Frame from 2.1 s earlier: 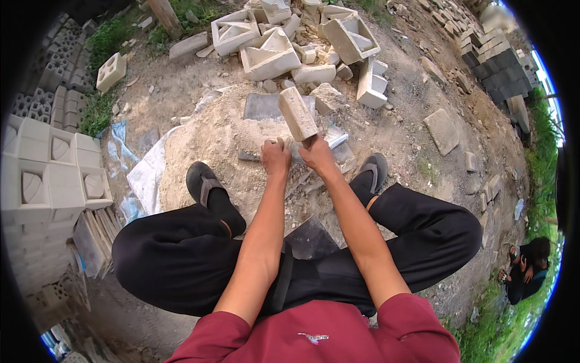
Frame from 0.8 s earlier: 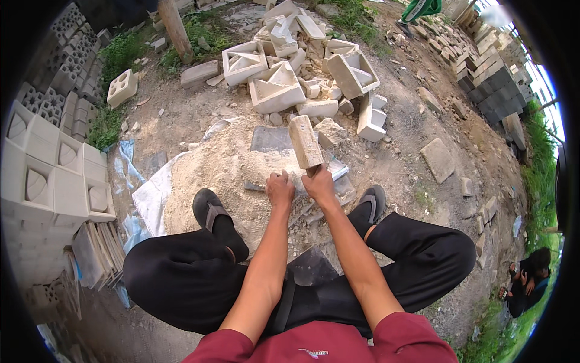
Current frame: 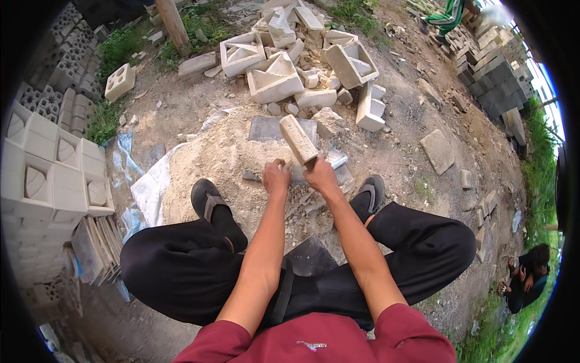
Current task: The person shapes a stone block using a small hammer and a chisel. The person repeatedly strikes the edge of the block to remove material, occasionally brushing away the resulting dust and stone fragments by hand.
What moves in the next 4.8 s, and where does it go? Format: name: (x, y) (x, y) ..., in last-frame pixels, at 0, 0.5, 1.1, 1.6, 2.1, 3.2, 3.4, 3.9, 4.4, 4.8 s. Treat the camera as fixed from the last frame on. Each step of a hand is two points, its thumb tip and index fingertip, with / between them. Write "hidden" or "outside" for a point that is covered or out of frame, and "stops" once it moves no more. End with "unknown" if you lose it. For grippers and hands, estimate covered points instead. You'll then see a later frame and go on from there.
wooden block mallet: (298, 141) (301, 138) (301, 133) (299, 138) (295, 139) (297, 150) (296, 135) (293, 129) (288, 140) (294, 131)
right hand: (306, 171)/(317, 162) (307, 169)/(317, 159) (304, 167)/(314, 157) (307, 167)/(314, 157) (312, 164)/(315, 151) (323, 158)/(319, 148) (318, 154)/(315, 144) (314, 153)/(314, 142) (310, 159)/(312, 150) (310, 163)/(314, 151)

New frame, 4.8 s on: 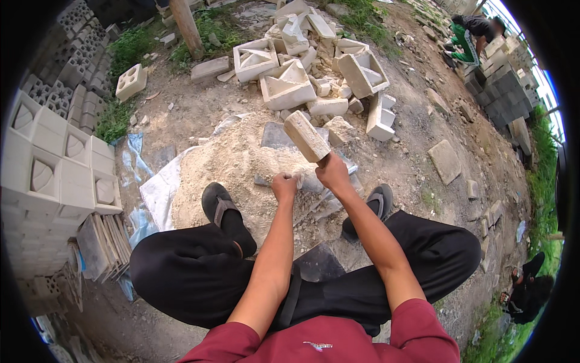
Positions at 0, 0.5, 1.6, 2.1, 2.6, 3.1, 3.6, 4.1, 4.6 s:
wooden block mallet: (307, 138) (311, 138) (308, 157) (307, 155) (306, 154) (307, 148) (306, 150) (303, 150) (317, 162)
small pale stone chunk: (297, 180) (299, 180) (298, 179) (297, 177) (298, 179) (296, 180) (296, 172) (284, 171) (247, 141)
left hand: (299, 176)/(290, 179) (298, 175)/(291, 181) (299, 175)/(292, 180) (298, 174)/(290, 181) (298, 174)/(290, 179) (296, 175)/(289, 181) (299, 173)/(288, 168) (291, 178)/(278, 168) (256, 148)/(239, 138)
right hand: (322, 171)/(326, 159) (317, 172)/(324, 162) (319, 185)/(329, 175) (322, 183)/(329, 172) (321, 181)/(329, 169) (322, 177)/(330, 167) (317, 178)/(323, 173) (302, 179)/(318, 171) (305, 187)/(318, 186)

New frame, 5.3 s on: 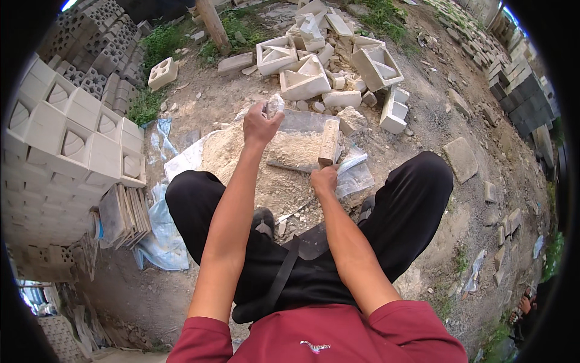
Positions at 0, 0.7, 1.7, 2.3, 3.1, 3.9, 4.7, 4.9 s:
wooden block mallet: (329, 143) (340, 143) (318, 143) (314, 143) (315, 145) (315, 131) (312, 134) (311, 141)
small pale stone chunk: (275, 106) (310, 145) (304, 160) stops
left hand: (280, 111)/(269, 108) (308, 155)/(302, 141) (303, 160)/(301, 161) stops
right hand: (316, 170)/(335, 168) (324, 168)/(335, 168) (312, 167)/(320, 164) (312, 170)/(320, 167) (312, 168)/(321, 164) stops

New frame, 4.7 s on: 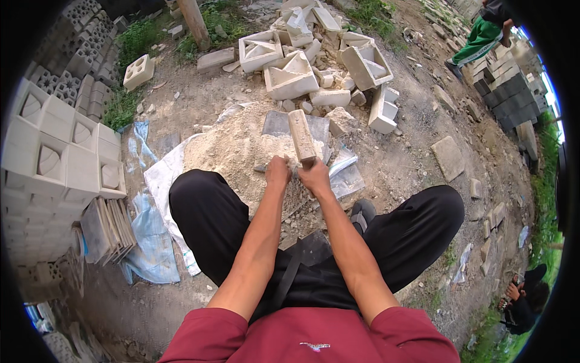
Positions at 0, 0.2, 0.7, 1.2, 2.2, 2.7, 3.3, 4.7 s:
wooden block mallet: (302, 137) (302, 144) (301, 148) (304, 150) (305, 149) (304, 150) (298, 137) (299, 144)

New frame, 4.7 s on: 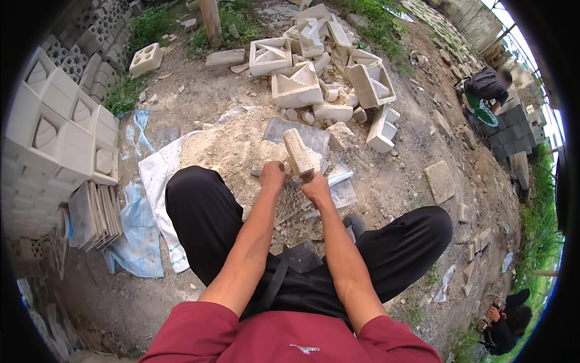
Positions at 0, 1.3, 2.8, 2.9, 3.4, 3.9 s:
wooden block mallet: (298, 153) (302, 158) (305, 157) (299, 155) (311, 154) (282, 154)
small pale stone chunk: (285, 169) (289, 168) (282, 164) (281, 167) (284, 157) (247, 146)
left hand: (286, 174)/(284, 170) (286, 171)/(285, 169) (282, 171)/(274, 166) (285, 172)/(278, 166) (290, 166)/(279, 157) (259, 150)/(246, 145)
right hand: (301, 182)/(308, 177) (300, 183)/(310, 179) (296, 181)/(307, 177) (299, 181)/(309, 178) (305, 184)/(314, 183) (277, 184)/(293, 181)

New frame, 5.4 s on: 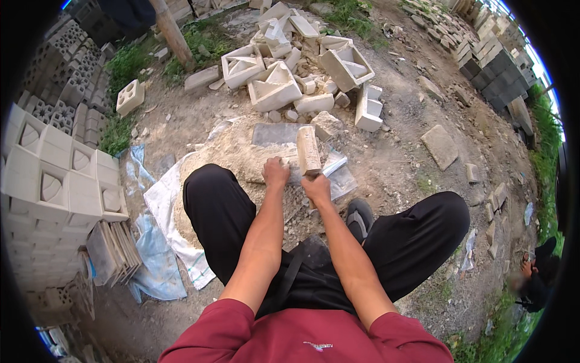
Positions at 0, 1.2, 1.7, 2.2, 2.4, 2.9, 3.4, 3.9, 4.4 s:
wooden block mallet: (308, 152) (302, 135) (305, 136) (304, 138) (295, 157) (296, 155) (292, 152) stops
left hand: (286, 166)/(279, 158) (280, 169)/(272, 171) stops
right hand: (304, 178)/(311, 176) (298, 167)/(305, 161) (299, 169)/(305, 165) (298, 169)/(305, 164) (295, 182)/(303, 177) (298, 180)/(308, 178) (296, 179)/(302, 178) (295, 181)/(305, 174) (297, 177)/(305, 173)

